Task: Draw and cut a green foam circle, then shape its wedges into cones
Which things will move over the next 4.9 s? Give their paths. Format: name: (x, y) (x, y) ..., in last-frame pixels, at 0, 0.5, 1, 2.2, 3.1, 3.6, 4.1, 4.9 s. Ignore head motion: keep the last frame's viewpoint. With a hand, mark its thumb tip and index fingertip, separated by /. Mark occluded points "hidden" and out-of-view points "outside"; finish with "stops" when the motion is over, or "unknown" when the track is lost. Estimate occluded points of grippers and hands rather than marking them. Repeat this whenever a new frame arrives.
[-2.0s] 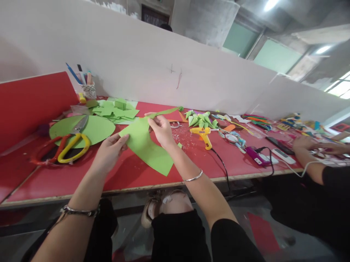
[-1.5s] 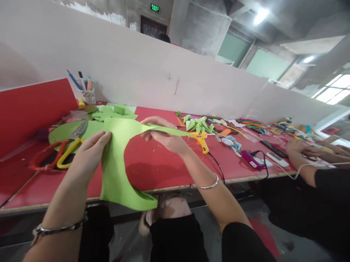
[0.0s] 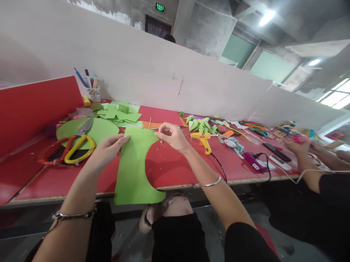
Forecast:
green sheet with circular cutout: (132, 166) (134, 170) (132, 170) (151, 167) (155, 162) (145, 152) (150, 140) (153, 138)
left hand: (130, 138)/(128, 144) (133, 136)/(133, 146) (133, 138)/(131, 148) (152, 131)/(147, 137) (147, 132)/(145, 135) (149, 135)/(147, 138) (148, 130)/(150, 132) (153, 136)/(154, 139)
right hand: (156, 134)/(161, 135) (152, 136)/(155, 134) (154, 139)/(154, 142) (158, 134)/(153, 129) (159, 154)/(148, 155) (157, 147)/(160, 150) (159, 139)/(164, 142) (161, 135)/(161, 135)

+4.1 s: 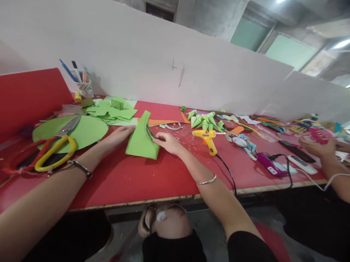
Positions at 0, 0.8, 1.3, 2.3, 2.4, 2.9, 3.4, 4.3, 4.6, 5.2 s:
green sheet with circular cutout: (142, 140) (145, 138) (143, 136) (143, 133) (143, 132) (143, 131) (142, 129) (145, 134) (145, 133) (142, 130)
left hand: (139, 129)/(143, 131) (145, 136)/(147, 139) (146, 134)/(147, 136) (146, 142)/(146, 145) (146, 141)/(143, 148) (145, 139)/(139, 146) (144, 136)/(139, 143) (146, 138)/(146, 141) (146, 137)/(148, 138) (143, 130)/(145, 131)
right hand: (152, 140)/(158, 142) (155, 135)/(155, 135) (151, 142)/(151, 138) (152, 140)/(149, 128) (152, 140)/(149, 128) (155, 132)/(157, 143) (155, 132)/(157, 145) (161, 128)/(166, 137) (161, 127)/(163, 135) (160, 129)/(161, 136)

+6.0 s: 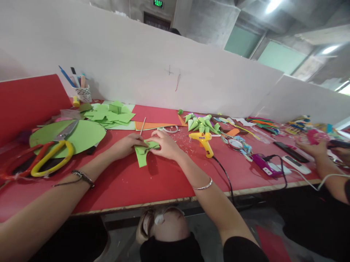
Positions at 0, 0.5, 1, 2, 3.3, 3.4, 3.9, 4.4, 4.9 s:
green sheet with circular cutout: (144, 150) (144, 151) (143, 147) (144, 147) (144, 147) (144, 147) (144, 147) (145, 144) (146, 142)
left hand: (143, 147)/(148, 148) (142, 155)/(144, 151) (141, 158)/(145, 148) (143, 147)/(140, 150) (137, 145)/(140, 148) (136, 145)/(140, 148) (136, 146)/(140, 147) (137, 146)/(139, 146) (137, 149)/(141, 147)
right hand: (151, 149)/(147, 143) (142, 158)/(141, 154) (142, 156)/(145, 158) (139, 155)/(146, 156) (148, 155)/(141, 153) (148, 154)/(141, 153) (139, 160)/(141, 154) (138, 154)/(140, 154) (146, 152)/(144, 154)

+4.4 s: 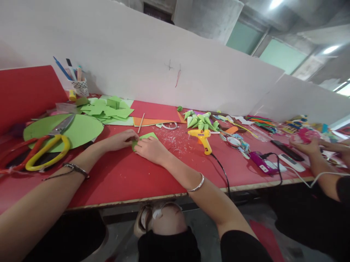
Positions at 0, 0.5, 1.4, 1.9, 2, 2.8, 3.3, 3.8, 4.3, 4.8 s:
green sheet with circular cutout: (143, 140) (144, 138) (143, 138) (145, 139) (145, 140) (146, 145) (147, 147) stops
left hand: (136, 142)/(138, 142) (135, 145)/(140, 143) (138, 153)/(144, 141) (139, 143)/(144, 143) (140, 142)/(144, 144) (145, 150)/(140, 155) (145, 148)/(144, 150) (145, 153)/(142, 151) (146, 149)/(140, 152) (144, 150)/(142, 148)
right hand: (136, 150)/(139, 150) (144, 148)/(143, 150) (152, 140)/(150, 141) (149, 142)/(148, 144) (149, 141)/(152, 146) (153, 153)/(157, 152) (153, 152)/(153, 152) (152, 154)/(158, 153) (153, 151)/(160, 153) (153, 151)/(157, 153)

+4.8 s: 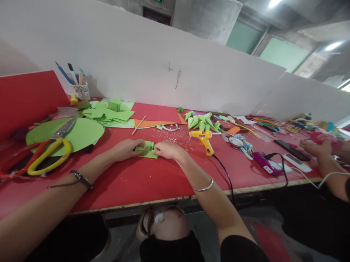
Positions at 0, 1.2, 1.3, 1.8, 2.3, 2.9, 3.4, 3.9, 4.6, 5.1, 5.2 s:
green sheet with circular cutout: (148, 150) (146, 149) (147, 149) (144, 149) (147, 146) (148, 148) (149, 149) (151, 147) (147, 141) (150, 145) (150, 146)
left hand: (146, 152)/(143, 150) (125, 155)/(137, 157) (126, 156)/(137, 157) (139, 159)/(141, 152) (142, 148)/(139, 150) (141, 148)/(141, 145) (143, 151)/(147, 148) unknown
right hand: (154, 153)/(159, 155) (156, 154)/(156, 151) (156, 153)/(153, 149) (151, 157)/(150, 152) (154, 149)/(157, 154) (152, 149)/(149, 146) (153, 149)/(149, 146) (153, 151)/(152, 148) (153, 143)/(151, 141) stops

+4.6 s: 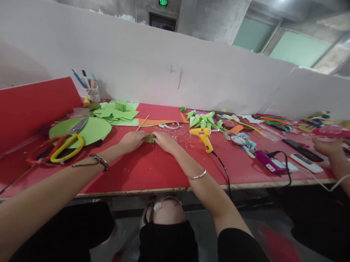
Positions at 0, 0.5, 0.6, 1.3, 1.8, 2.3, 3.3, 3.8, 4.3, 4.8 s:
green sheet with circular cutout: (149, 138) (152, 142) (152, 143) (156, 131) (157, 133) (158, 132) (153, 141) (152, 134) (154, 140) (154, 140)
left hand: (145, 139)/(149, 138) (149, 143)/(153, 139) (150, 144)/(152, 141) (155, 130)/(157, 141) (156, 134)/(160, 142) (156, 134)/(156, 144) (154, 141)/(154, 144) (152, 132)/(153, 138) (156, 137)/(156, 141) (155, 137)/(156, 140)
right hand: (154, 140)/(152, 138) (155, 140)/(154, 139) (155, 140)/(153, 139) (156, 127)/(151, 131) (155, 128)/(147, 129) (154, 129)/(148, 132) (153, 138)/(149, 135) (154, 134)/(151, 129) (153, 131)/(156, 144) (153, 132)/(157, 144)

